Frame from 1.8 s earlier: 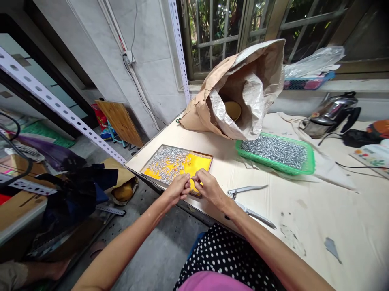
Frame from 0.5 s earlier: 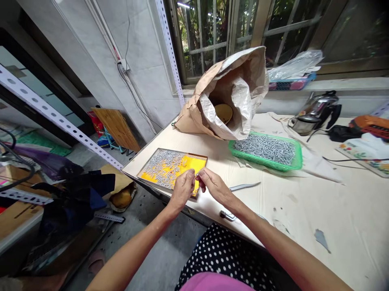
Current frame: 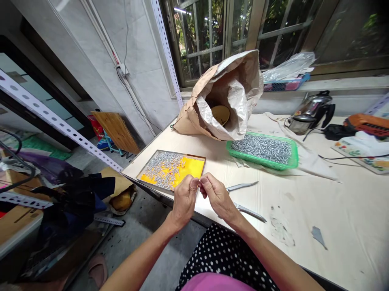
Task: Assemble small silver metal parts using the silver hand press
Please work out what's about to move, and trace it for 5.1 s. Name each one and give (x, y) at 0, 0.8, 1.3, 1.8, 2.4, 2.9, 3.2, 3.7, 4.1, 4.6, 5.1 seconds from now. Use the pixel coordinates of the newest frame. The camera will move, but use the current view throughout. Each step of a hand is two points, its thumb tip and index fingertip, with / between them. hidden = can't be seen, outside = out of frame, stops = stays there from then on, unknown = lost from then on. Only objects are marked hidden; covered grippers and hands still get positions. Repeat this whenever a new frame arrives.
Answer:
small silver metal part: hidden hidden hidden hidden (191, 182) (226, 207) (228, 202) (225, 204) (225, 205) stops
left hand: (198, 177)/(196, 190) (211, 189)/(209, 197) (218, 192)/(211, 202) (222, 187)/(216, 200) (195, 184)/(190, 183) (231, 203)/(228, 203) (231, 201)/(228, 202) (229, 203)/(222, 208) (227, 206)/(221, 210) stops
right hand: (203, 177)/(201, 188) (213, 181)/(216, 195) (216, 196)/(215, 204) (244, 195)/(240, 196) (198, 176)/(193, 172) (229, 205)/(225, 205) (238, 210)/(233, 204) (250, 211)/(248, 207) (251, 210)/(248, 209) (246, 215)/(247, 190) (248, 213)/(244, 186)

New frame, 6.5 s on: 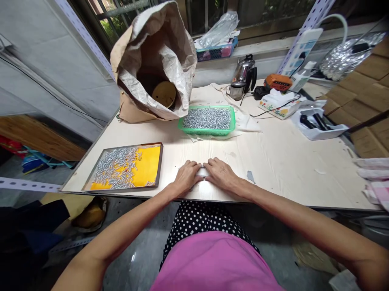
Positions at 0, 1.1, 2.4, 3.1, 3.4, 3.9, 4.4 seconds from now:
silver hand press: (202, 172) (191, 175) (190, 174) (191, 174) (191, 173) (193, 177) (193, 180)
small silver metal part: hidden hidden (161, 165) (182, 181) (182, 182) (183, 186) (184, 190)
left hand: (203, 177)/(201, 169) (182, 111)/(180, 107) (159, 168)/(161, 168) (183, 179)/(181, 184) (186, 181)/(181, 186) (189, 187)/(179, 191) (189, 191)/(181, 195)
right hand: (206, 178)/(206, 170) (204, 176)/(202, 177) (200, 178)/(197, 174) (202, 177)/(200, 175) (202, 176)/(200, 175) (203, 179)/(202, 180) (200, 165)/(199, 165)

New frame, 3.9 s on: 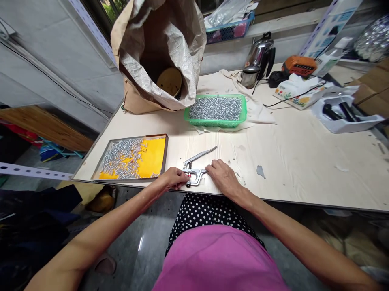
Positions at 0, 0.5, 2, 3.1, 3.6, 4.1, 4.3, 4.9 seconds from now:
silver hand press: (199, 169) (200, 173) (209, 173) (210, 171) (195, 177) (199, 168) (201, 167) (194, 171)
left hand: (194, 179)/(185, 183) (194, 184)/(187, 187) (203, 181)/(201, 172) (209, 176)/(208, 167) (187, 180)/(181, 184) (188, 175)/(186, 178) (178, 174)/(179, 176) (131, 120)/(134, 121)
right hand: (209, 171)/(208, 173) (206, 157)/(206, 157) (212, 179)/(214, 167) (213, 176)/(213, 166) (205, 180)/(204, 175) (207, 170)/(208, 170) stops

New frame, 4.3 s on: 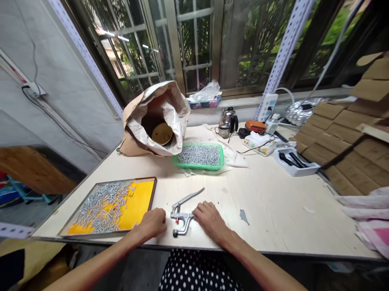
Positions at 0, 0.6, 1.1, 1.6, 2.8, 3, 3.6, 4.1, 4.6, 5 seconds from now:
silver hand press: (185, 213) (179, 218) (174, 216) (150, 217) (150, 217) (172, 214) (187, 209) (189, 210) (187, 212) (187, 216)
small silver metal part: hidden hidden hidden (130, 194) (147, 213) (168, 218) (177, 222) (178, 223) (178, 226) (178, 229)
left hand: (165, 222)/(165, 224) (128, 167)/(129, 167) (133, 192)/(133, 193) (130, 197)/(132, 195) (149, 215)/(149, 218) (171, 219)/(168, 220) (181, 220)/(176, 224) (183, 223)/(175, 228) (184, 228)/(173, 230) (184, 232)/(173, 234)
right hand: (194, 216)/(195, 216) (195, 219)/(194, 218) (194, 221)/(193, 217) (164, 202)/(164, 198) (149, 210)/(146, 213) (187, 214)/(183, 210) (204, 215)/(204, 219) (204, 215)/(205, 219) (205, 216)/(204, 219) (201, 228)/(196, 198)

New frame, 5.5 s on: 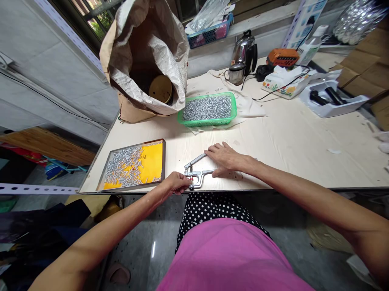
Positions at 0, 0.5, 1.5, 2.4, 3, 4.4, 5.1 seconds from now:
silver hand press: (199, 171) (205, 167) (201, 167) (195, 172) (194, 174) (189, 176) (196, 172)
small silver metal part: (191, 181) hidden hidden hidden (174, 114) hidden hidden
small silver metal part: hidden hidden hidden hidden hidden (173, 174) (188, 179)
left hand: (198, 182)/(188, 186) (205, 176)/(202, 167) (197, 168)/(196, 160) (184, 180)/(183, 182) (172, 119)/(173, 119) (170, 173)/(172, 176) (190, 178)/(187, 184)
right hand: (212, 174)/(206, 156) (212, 174)/(210, 163) (211, 177)/(208, 158) (207, 175)/(206, 176) (209, 174)/(208, 176) stops

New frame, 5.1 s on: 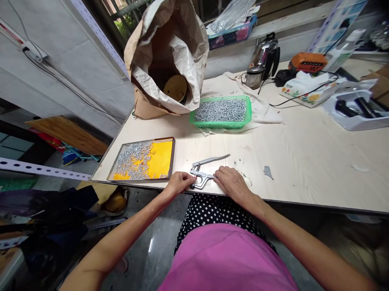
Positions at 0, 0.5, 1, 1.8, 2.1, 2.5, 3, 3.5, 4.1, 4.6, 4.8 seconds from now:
silver hand press: (205, 173) (205, 173) (204, 175) (203, 172) (202, 173) (210, 172) (211, 171) (210, 167) (202, 167) stops
small silver metal part: (194, 179) (194, 181) (194, 182) (193, 182) (193, 183) hidden hidden hidden (194, 177) (196, 140) (197, 122)
left hand: (197, 178)/(193, 184) (200, 181)/(191, 185) (201, 184)/(192, 186) (199, 183)/(190, 186) (195, 182)/(190, 188) (211, 179)/(212, 164) (212, 177)/(210, 167) (207, 172)/(205, 160) (198, 176)/(190, 182) (183, 170)/(183, 173) (195, 126)/(192, 124)
right hand: (215, 178)/(217, 179) (215, 177)/(217, 179) (213, 161)/(212, 161) (211, 179)/(205, 157) (210, 176)/(207, 163) (214, 180)/(207, 159) (216, 175)/(216, 170) (216, 176)/(212, 163) (216, 168)/(214, 169) stops

